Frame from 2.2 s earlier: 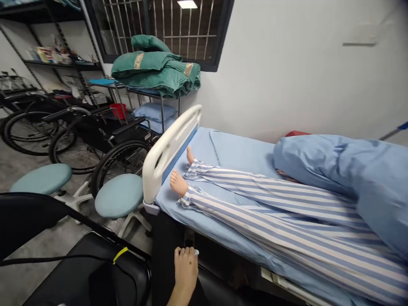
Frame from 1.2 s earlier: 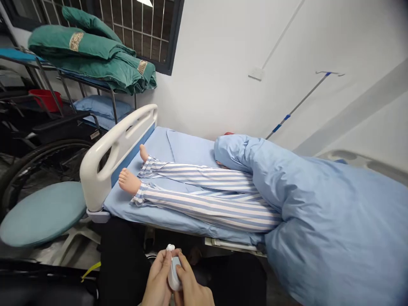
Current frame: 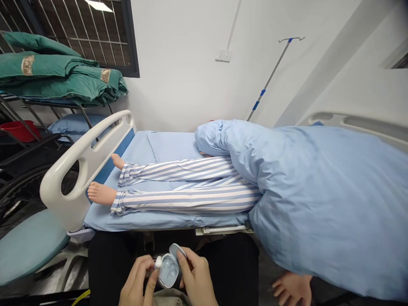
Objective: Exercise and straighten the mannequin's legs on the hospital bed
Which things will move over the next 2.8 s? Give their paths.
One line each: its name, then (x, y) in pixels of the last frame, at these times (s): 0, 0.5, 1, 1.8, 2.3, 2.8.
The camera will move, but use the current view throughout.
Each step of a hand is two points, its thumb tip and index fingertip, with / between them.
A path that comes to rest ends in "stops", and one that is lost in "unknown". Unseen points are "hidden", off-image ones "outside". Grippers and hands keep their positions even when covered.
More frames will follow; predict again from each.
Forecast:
right hand: (177, 253)/(171, 254) (173, 264)/(165, 257) (173, 266)/(166, 257) (173, 266)/(168, 252) (172, 270)/(165, 254) (177, 267)/(167, 256)

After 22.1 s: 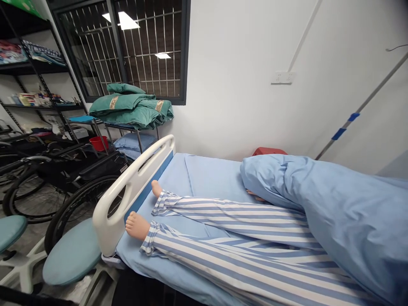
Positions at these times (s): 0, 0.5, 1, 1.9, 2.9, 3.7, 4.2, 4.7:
mannequin in striped pajamas: (252, 242) (252, 242) (252, 242) (246, 245) (247, 249) (238, 239) (239, 236) (239, 244)

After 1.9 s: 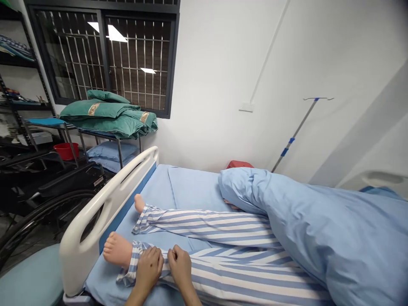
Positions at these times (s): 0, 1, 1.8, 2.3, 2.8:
mannequin in striped pajamas: (226, 253) (227, 257) (219, 248) (220, 246) (220, 253)
left hand: (159, 251)/(161, 256) (151, 258)/(159, 253) (161, 212)/(167, 207) (157, 214)/(162, 211) (151, 233)/(159, 225)
right hand: (172, 250)/(173, 260) (210, 248)/(208, 249) (207, 257)/(205, 259) stops

